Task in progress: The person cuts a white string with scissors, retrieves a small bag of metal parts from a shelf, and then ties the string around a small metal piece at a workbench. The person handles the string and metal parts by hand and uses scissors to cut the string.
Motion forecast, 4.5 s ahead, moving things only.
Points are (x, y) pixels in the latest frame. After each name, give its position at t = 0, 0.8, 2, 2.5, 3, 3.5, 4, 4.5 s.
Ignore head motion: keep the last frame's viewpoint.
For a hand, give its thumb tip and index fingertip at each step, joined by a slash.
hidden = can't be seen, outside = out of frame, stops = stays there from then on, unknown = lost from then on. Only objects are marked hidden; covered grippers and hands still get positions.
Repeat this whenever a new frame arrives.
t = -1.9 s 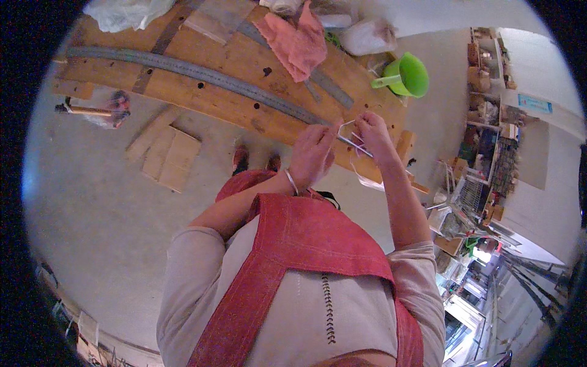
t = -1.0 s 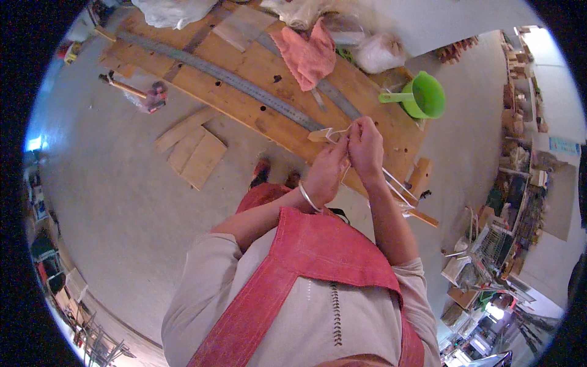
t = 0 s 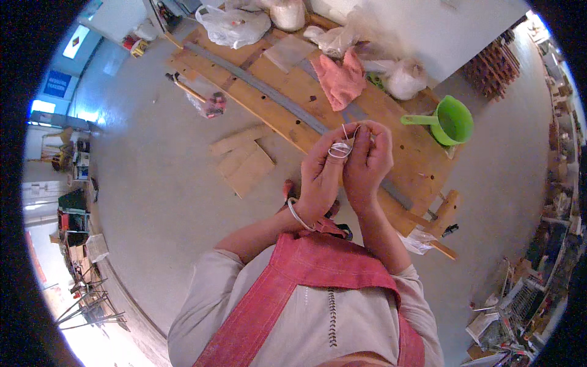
bundle of white string: (340, 150) (214, 167) (171, 162) (189, 161) (184, 161) (187, 153) (185, 153) (192, 144)
red-handled scissors: hidden hidden hidden hidden hidden (269, 140) (266, 138) (218, 166)
wooden drawer: hidden (221, 115) (260, 129) (249, 123) (254, 123) (252, 132) stops
long loose strand of white string: hidden (288, 205) (285, 186) (273, 176) (273, 183) (262, 175) (206, 166) (263, 184)
left hand: (340, 144)/(350, 129) (202, 137)/(202, 148) (152, 142)/(152, 149) (177, 141)/(178, 150) (180, 149)/(181, 158) (185, 146)/(192, 149) (183, 146)/(192, 146) (189, 139)/(199, 139)
right hand: (363, 127)/(359, 126) (248, 162)/(246, 166) (293, 148)/(287, 138) (260, 147)/(263, 144) (272, 142)/(275, 141) (272, 141)/(275, 132) (269, 141)/(271, 132) (214, 170)/(217, 174)

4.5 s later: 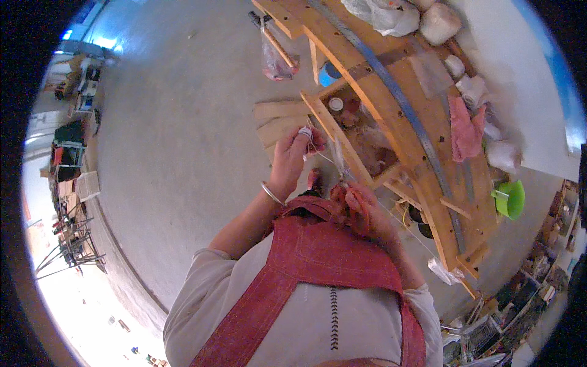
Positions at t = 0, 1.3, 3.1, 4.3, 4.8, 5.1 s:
bundle of white string: (306, 139) (330, 148) outside (523, 137) (523, 176) (516, 181)
red-handled scissors: (346, 185) (342, 190) (415, 208) (406, 219) (404, 208) (408, 219)
long loose strand of white string: (413, 236) (410, 233) (370, 95) (436, 242) stops
left hand: (305, 132)/(318, 136) (327, 152)/(337, 150) outside unknown
right hand: (345, 193)/(336, 191) (343, 188)/(332, 197) (417, 215)/(398, 218) (425, 216)/(389, 238) (420, 204)/(389, 227) (425, 216)/(390, 239)

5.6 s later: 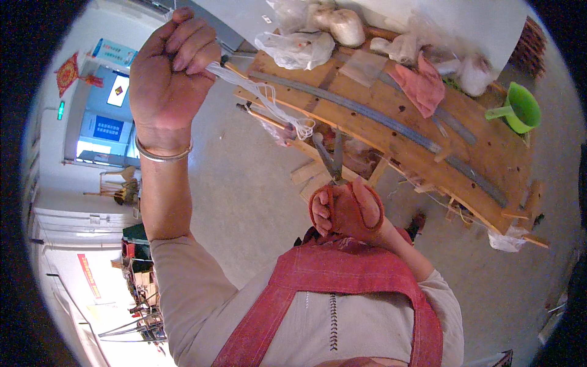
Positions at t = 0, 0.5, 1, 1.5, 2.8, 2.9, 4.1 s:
bundle of white string: (251, 90) (253, 102) (257, 114) (261, 108) (266, 127) (265, 127) (259, 125)
red-handled scissors: (338, 183) (332, 185) (335, 184) (343, 183) (349, 150) (351, 149) (328, 184)
left hand: (178, 17)/(175, 19) (172, 25)/(168, 29) (168, 34)/(162, 37) (171, 32)/(168, 33) (181, 83)/(180, 84) (183, 89)/(182, 90) (190, 73)/(190, 74)
right hand: (357, 175)/(327, 205) (351, 179)/(323, 208) (353, 176)/(325, 204) (365, 175)/(334, 205) (368, 145)/(336, 165) (371, 144)/(340, 163) (339, 174)/(322, 209)

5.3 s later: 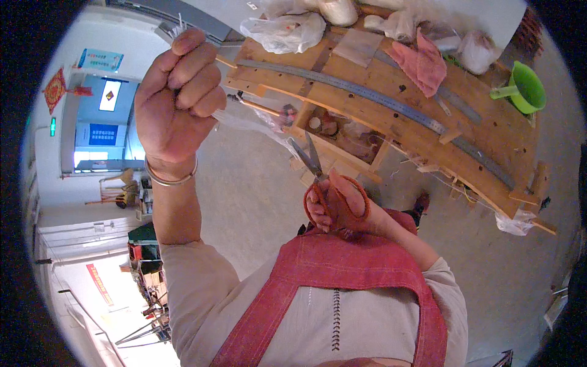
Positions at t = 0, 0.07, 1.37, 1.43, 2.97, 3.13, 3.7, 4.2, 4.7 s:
bundle of white string: (242, 124) (242, 124) (316, 187) (323, 187) (337, 171) (346, 171) (342, 172) (351, 181) (419, 182)
red-handled scissors: (323, 179) (323, 179) (438, 197) (445, 200) (349, 137) (349, 137) hidden hidden hidden
wooden drawer: (339, 138) (339, 138) (339, 138) (339, 138) (339, 138) (339, 138) (345, 132) (347, 127) (351, 126)
long loose strand of white string: (440, 179) (440, 179) (440, 179) (440, 179) (427, 170) (431, 168) (534, 247) hidden hidden
left hand: (178, 46)/(176, 54) (177, 47)/(176, 55) (303, 163)/(304, 167) (316, 169)/(315, 173) (344, 165)/(341, 171) (348, 163)/(348, 168) (345, 146)/(344, 152) (360, 170)/(359, 174) (426, 188)/(420, 190)
right hand: (332, 168)/(320, 204) (332, 168)/(320, 204) (427, 190)/(437, 196) (439, 196)/(448, 202) (399, 155)/(400, 154) (397, 162)/(398, 162) (550, 298)/(550, 292) unknown

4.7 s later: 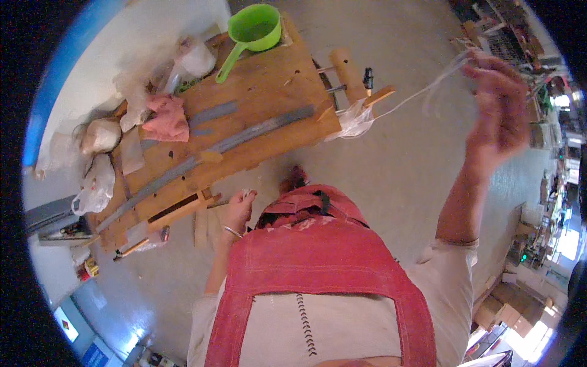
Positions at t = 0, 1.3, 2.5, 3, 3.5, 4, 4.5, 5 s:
bundle of white string: (247, 195) (393, 132) (486, 71) (473, 19) (464, 8) outside outside outside
left hand: (255, 193)/(254, 198) (399, 134)/(398, 139) (470, 60)/(470, 66) (479, 20)/(483, 32) (466, 15)/(465, 17) outside outside outside
right hand: (493, 88)/(484, 74) (407, 146)/(404, 134) (486, 63)/(483, 64) (477, 29)/(472, 28) (475, 11)/(473, 12) outside outside outside

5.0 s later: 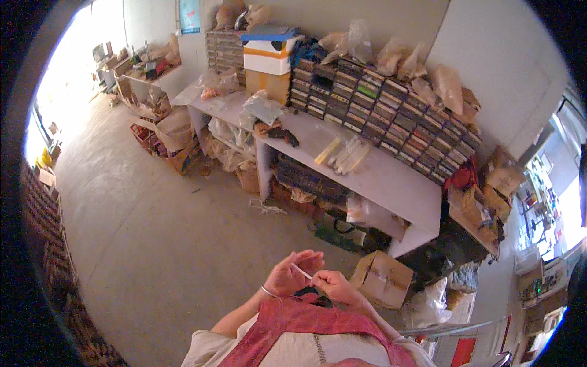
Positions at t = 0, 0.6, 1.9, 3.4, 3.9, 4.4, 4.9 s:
bundle of white string: (303, 272) (313, 176) (300, 116) (312, 122) (328, 123) (321, 128) (321, 134)
small clear drawer of metal parts: (377, 122) (377, 122) (377, 122) (404, 124) stops
left hand: (294, 253)/(312, 251) (300, 153)/(318, 151) (308, 123)/(308, 131) (313, 121)/(320, 131) (334, 125)/(336, 136) (325, 129)/(330, 138) (325, 132)/(331, 144)
right hand: (313, 280)/(311, 285) (325, 192)/(324, 195) (329, 140)/(330, 145) (405, 134)/(402, 134) (405, 144)/(401, 146) (410, 134)/(412, 135) (429, 126)/(427, 126)

